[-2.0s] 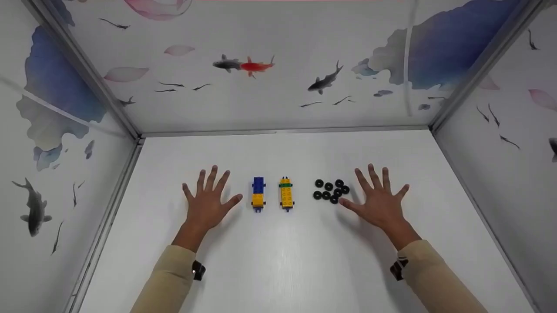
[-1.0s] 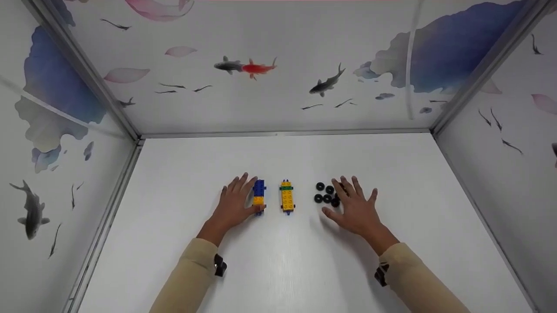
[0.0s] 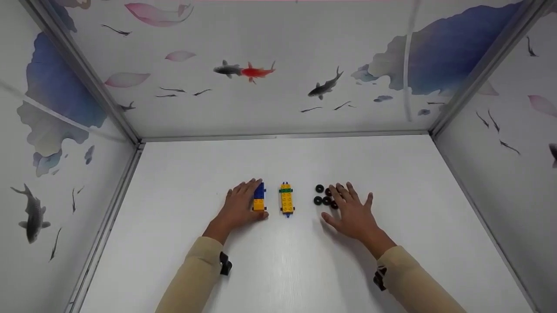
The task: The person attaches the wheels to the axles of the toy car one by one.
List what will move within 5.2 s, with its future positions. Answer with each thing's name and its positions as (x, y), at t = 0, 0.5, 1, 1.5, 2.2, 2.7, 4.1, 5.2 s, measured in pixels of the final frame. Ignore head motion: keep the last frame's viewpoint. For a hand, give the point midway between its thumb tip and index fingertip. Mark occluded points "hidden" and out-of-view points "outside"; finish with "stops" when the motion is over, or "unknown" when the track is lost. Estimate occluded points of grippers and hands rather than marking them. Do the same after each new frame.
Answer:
black toy wheel: (334, 205) (334, 205) (334, 205) (334, 205) (334, 205) (334, 205) (333, 203) (327, 196)
left hand: (269, 197) (271, 197) (274, 195) (268, 201) (267, 197) (263, 187) (263, 191) (267, 194)

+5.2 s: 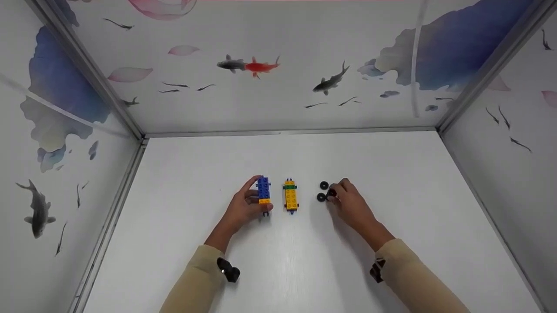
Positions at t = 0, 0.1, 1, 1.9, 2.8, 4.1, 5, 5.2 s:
blue and yellow toy car: (264, 193) (264, 194) (272, 196) (278, 198) (280, 198) (283, 196) stops
black toy wheel: (332, 193) (329, 191) (305, 187) (291, 187) stops
left hand: (271, 190) (272, 191) (279, 194) (284, 195) (286, 195) (289, 192) stops
right hand: (333, 194) (330, 193) (306, 190) (293, 189) (293, 191) (295, 188) stops

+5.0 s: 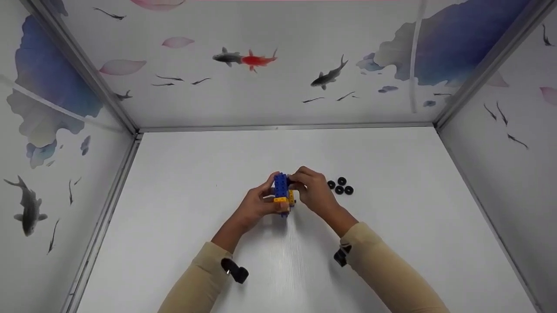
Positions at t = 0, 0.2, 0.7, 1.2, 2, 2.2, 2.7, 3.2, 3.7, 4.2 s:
right hand: (293, 183) (293, 182) (294, 181) (311, 181) (345, 191) (350, 193) (354, 194) (350, 192) (351, 192) (354, 189)

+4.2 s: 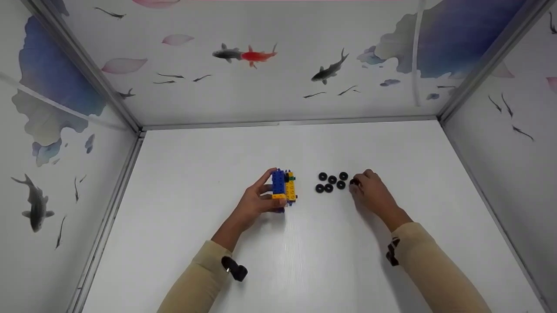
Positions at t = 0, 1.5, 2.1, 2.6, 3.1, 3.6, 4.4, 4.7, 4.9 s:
black toy wheel: (354, 182) (322, 180) (308, 191) (296, 196) stops
right hand: (356, 184) (323, 184) (308, 194) (296, 200) stops

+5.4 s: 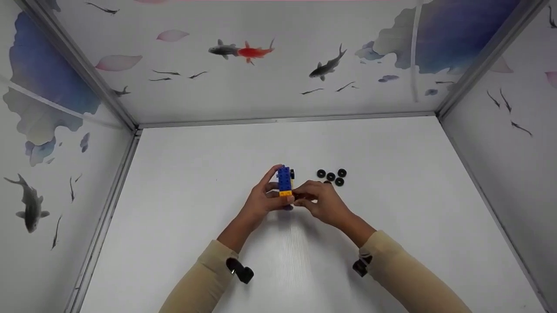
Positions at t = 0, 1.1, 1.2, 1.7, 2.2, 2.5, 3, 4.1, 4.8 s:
blue and yellow toy car: (285, 183) (288, 186) stops
black toy wheel: (292, 174) (295, 175) (297, 176) hidden hidden hidden hidden hidden (305, 190)
right hand: (296, 199) (303, 174) (303, 171) (295, 167) (294, 168) (292, 169) (294, 169) (299, 170) (303, 177)

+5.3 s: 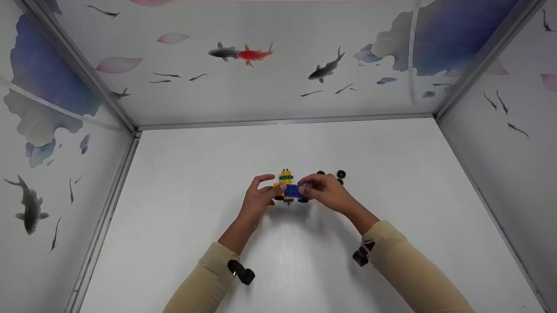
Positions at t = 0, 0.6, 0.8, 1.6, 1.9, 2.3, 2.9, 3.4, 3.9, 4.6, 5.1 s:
black toy wheel: (303, 200) (292, 210) (289, 210) (284, 208) (285, 207) (285, 207) (285, 208) (284, 209) (284, 209) (284, 206) (281, 204)
black toy wheel: (279, 198) hidden hidden (280, 185) (281, 184) (282, 184) (283, 183) hidden hidden (281, 181) (279, 186)
left hand: (284, 181) (286, 179) (287, 179) (293, 180) (294, 181) (295, 184) (296, 185) (296, 192) (298, 194) (300, 199) (294, 196)
right hand: (302, 188) (299, 198) (298, 200) (297, 198) (297, 196) (298, 195) (299, 195) (298, 196) (297, 195) (298, 195) (316, 188)

